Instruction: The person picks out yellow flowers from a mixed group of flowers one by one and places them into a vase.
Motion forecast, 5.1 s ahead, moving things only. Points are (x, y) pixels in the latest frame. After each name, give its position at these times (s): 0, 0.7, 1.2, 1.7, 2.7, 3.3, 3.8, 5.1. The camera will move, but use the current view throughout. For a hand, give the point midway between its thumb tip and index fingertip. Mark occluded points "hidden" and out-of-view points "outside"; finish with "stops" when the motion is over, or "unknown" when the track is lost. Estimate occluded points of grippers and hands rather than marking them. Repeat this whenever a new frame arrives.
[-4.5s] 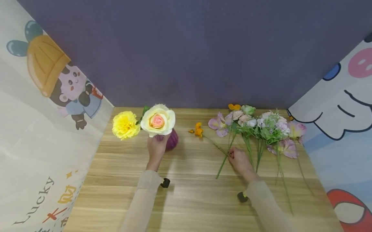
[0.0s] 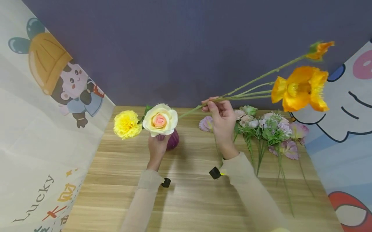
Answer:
orange poppy stem: (262, 92) (229, 95) (214, 98) (202, 103) (188, 105) (182, 110) stops
right hand: (211, 101) (191, 106) (183, 110) (179, 114) (176, 120) (178, 118) (176, 117) (183, 121)

